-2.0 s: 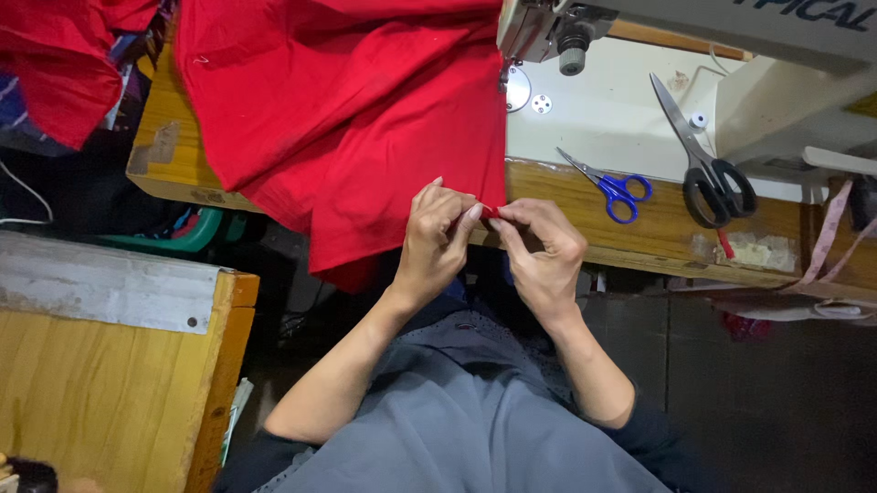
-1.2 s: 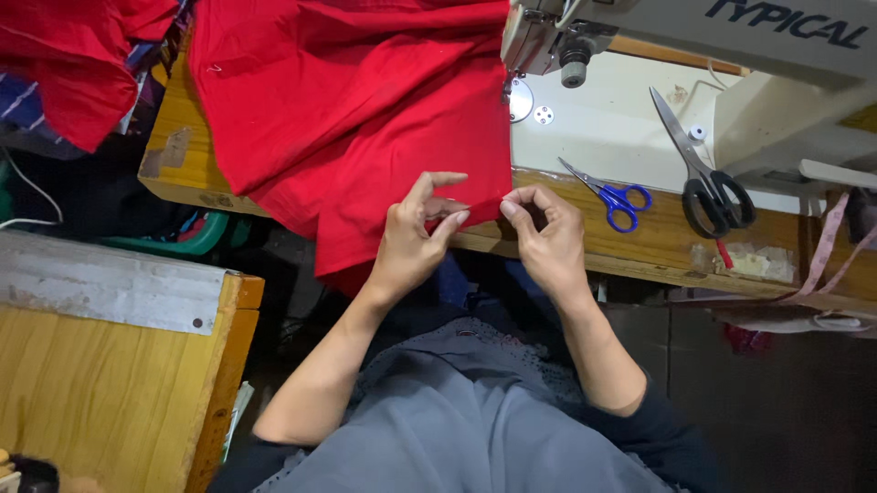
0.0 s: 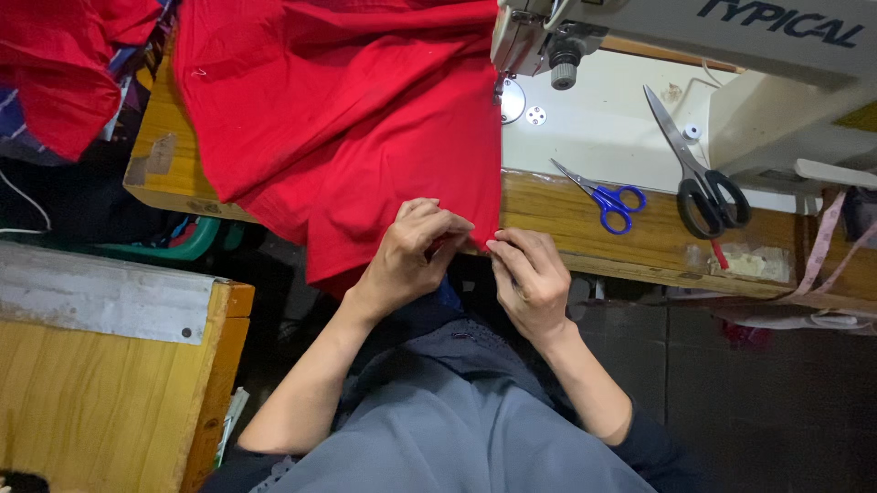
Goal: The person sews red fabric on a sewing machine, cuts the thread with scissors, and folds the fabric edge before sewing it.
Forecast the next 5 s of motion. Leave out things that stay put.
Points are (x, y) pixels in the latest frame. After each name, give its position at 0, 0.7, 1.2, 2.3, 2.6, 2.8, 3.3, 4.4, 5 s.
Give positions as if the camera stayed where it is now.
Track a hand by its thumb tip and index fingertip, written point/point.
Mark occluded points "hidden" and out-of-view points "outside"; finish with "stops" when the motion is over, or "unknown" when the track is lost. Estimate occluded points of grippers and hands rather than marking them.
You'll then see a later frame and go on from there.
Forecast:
red fabric garment: (345, 130) (345, 128) (345, 125) (342, 122) (342, 122) (342, 120) (342, 117) (339, 108) (337, 104)
left hand: (464, 239)/(470, 232) (454, 199)/(489, 191) (460, 199)/(493, 193) (450, 197)/(486, 192) (450, 194)/(486, 188) (454, 192)/(486, 186) (461, 187)/(488, 176) (467, 165)/(495, 149) (465, 161)/(493, 150)
right hand: (495, 245)/(489, 247) (492, 251)/(486, 253) (485, 251)/(485, 256) (485, 245)/(480, 250) (488, 242)/(480, 246) (488, 241)/(480, 245) (490, 231)/(480, 236) (481, 206)/(483, 213) (483, 194)/(483, 204)

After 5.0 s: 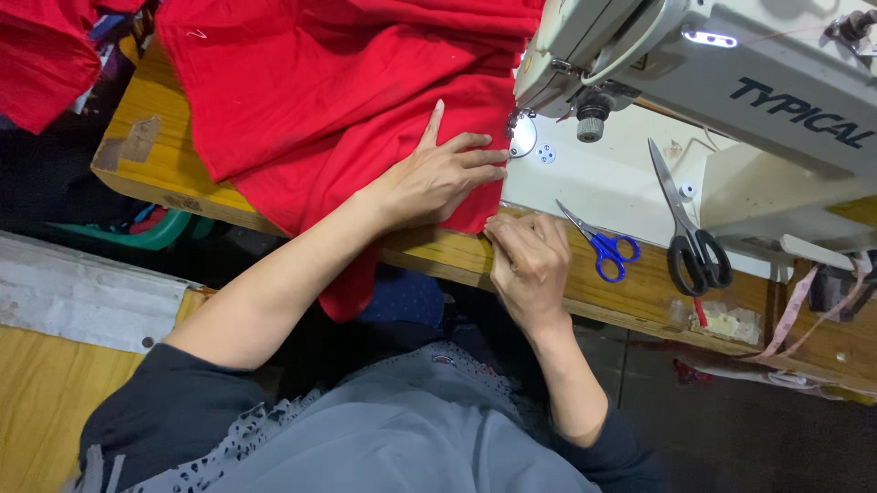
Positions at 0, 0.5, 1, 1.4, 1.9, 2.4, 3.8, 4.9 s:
red fabric garment: (348, 110) (346, 104) (347, 98) (348, 97) (348, 97) (347, 96) (346, 93) (346, 87)
left hand: (471, 185)/(500, 178) (486, 206)/(507, 177) (481, 189)/(503, 162) (477, 188)/(495, 181) (475, 190)/(493, 175) (472, 181)/(499, 169) (468, 160)/(496, 150) (463, 166)/(495, 151)
right hand: (489, 224)/(488, 235) (493, 213)/(494, 227) (492, 204)/(492, 212) (493, 202)/(492, 208) (495, 203)/(491, 197) (504, 201)/(498, 190) (503, 189)/(498, 156) (519, 196)/(504, 167)

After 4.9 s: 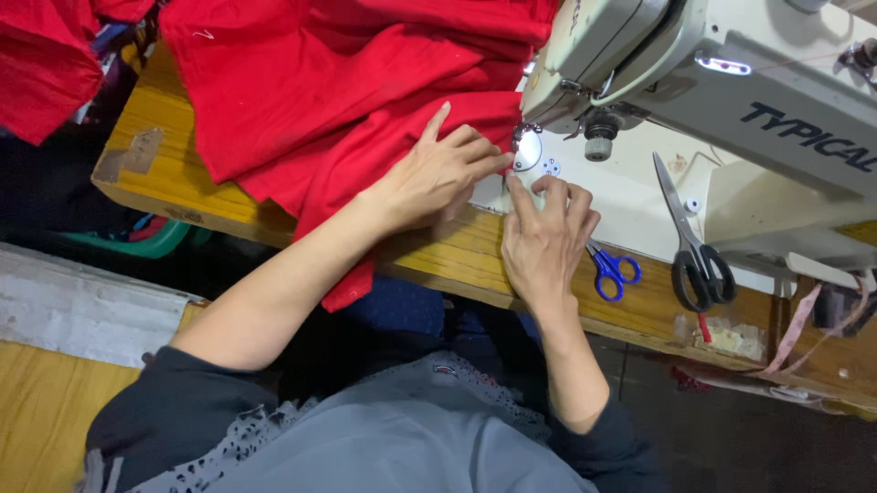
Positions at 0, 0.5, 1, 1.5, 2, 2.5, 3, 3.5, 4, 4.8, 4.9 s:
small blue-handled scissors: (603, 263) (603, 263) (603, 263) (603, 263) (603, 263) (602, 261) (539, 261) (520, 222) (519, 211) (516, 204) (517, 204)
left hand: (468, 179)/(501, 165) (473, 176)/(501, 166) (472, 170)/(508, 146) (472, 173)/(508, 139) (481, 158)/(506, 136) (478, 135)/(519, 110) (487, 136)/(505, 126) (487, 138)/(505, 127) (487, 140)/(505, 128) (491, 134)/(498, 125) (490, 134)/(497, 125)
right hand: (525, 211)/(510, 182) (525, 209)/(510, 176) (520, 209)/(515, 165) (533, 205)/(534, 189) (537, 207)/(535, 195) (613, 283)/(625, 271) (541, 285)/(555, 282) (509, 210)/(505, 244) (509, 200)/(504, 235) (507, 188)/(500, 227) (507, 187)/(500, 226)

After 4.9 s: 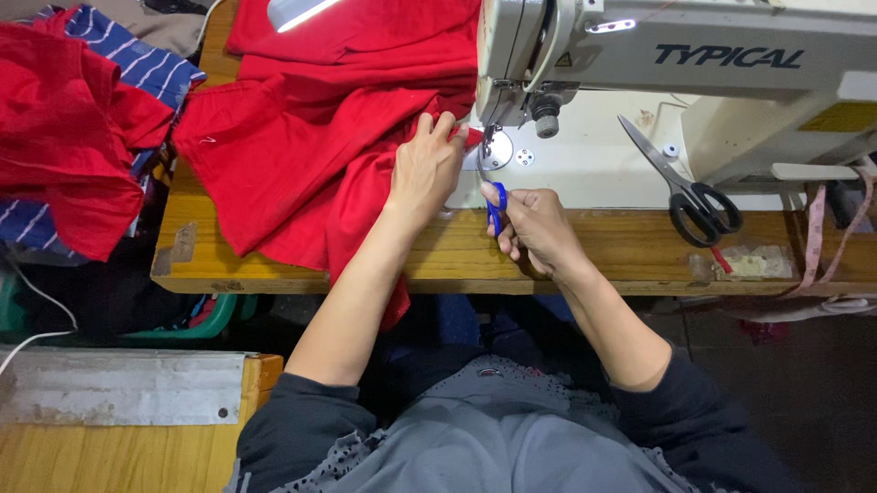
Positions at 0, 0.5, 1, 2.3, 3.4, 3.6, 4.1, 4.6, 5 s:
red fabric garment: (333, 167) (333, 167) (331, 169) (327, 169) (333, 174) (329, 181) (322, 179) (344, 219) (368, 235)
small blue-handled scissors: (493, 194) (494, 192) (491, 189) (489, 179) (557, 214) (575, 195) (598, 190) stops
left hand: (458, 146)/(463, 137) (456, 144)/(459, 134) (452, 149)/(453, 135) (449, 154)/(442, 150) (430, 150)/(426, 157) (456, 201)/(439, 187) (401, 144)/(405, 129) (409, 160)/(398, 156) (428, 206)/(421, 184)
right hand: (483, 184)/(490, 219) (481, 183)/(489, 217) (482, 177)/(488, 214) (480, 163)/(483, 197) (570, 232)/(585, 227) (571, 230)/(605, 212) (473, 282)/(488, 288) (480, 231)/(492, 236) (533, 192)/(530, 185)

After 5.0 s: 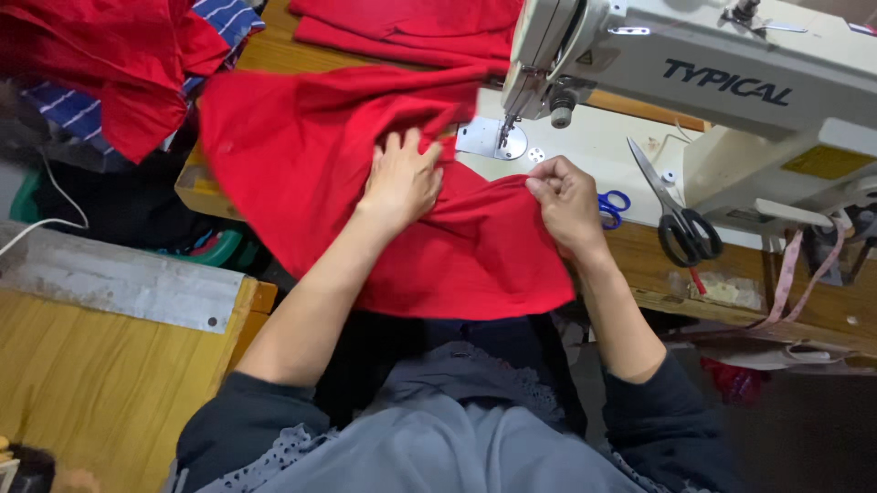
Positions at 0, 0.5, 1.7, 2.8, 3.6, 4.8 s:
red fabric garment: (377, 192) (376, 209) (363, 182) (356, 175) (357, 173) (350, 180)
left hand: (436, 176)/(434, 157) (454, 137)/(440, 134) (464, 143)/(467, 158) (496, 185)/(497, 177) (490, 154)/(493, 162) (463, 186)/(466, 180)
right hand: (533, 182)/(532, 175) (553, 199)/(562, 176) (504, 158)/(501, 166) (498, 170)/(499, 176) (507, 176)/(519, 175) (535, 180)/(523, 180)

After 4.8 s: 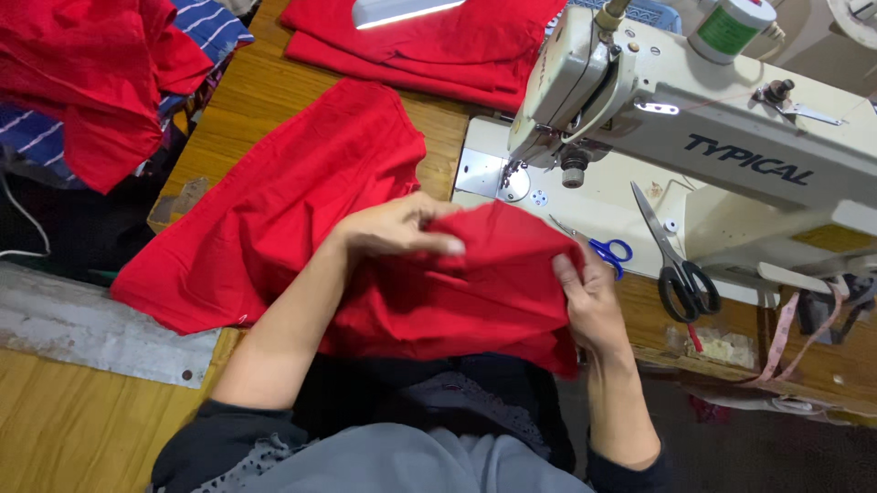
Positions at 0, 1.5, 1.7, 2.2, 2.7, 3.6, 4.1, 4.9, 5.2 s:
red fabric garment: (349, 240) (345, 222) (342, 220) (342, 217) (341, 214) (339, 215) (336, 215) (336, 212) (336, 207)
left hand: (473, 255)/(476, 247) (491, 219)/(486, 203) (503, 221)/(500, 210) (499, 208)/(502, 203) (499, 199)/(503, 195) (502, 201)/(490, 196) (500, 197)/(496, 192) (503, 195)/(501, 189) (485, 227)/(479, 225)
right hand: (550, 251)/(536, 248) (512, 233)/(516, 232) (493, 236)/(497, 228) (516, 223)/(516, 223) (520, 218)/(523, 218) (525, 238)/(517, 227) (514, 215)/(524, 216) (510, 214)/(512, 213) (540, 241)/(537, 241)

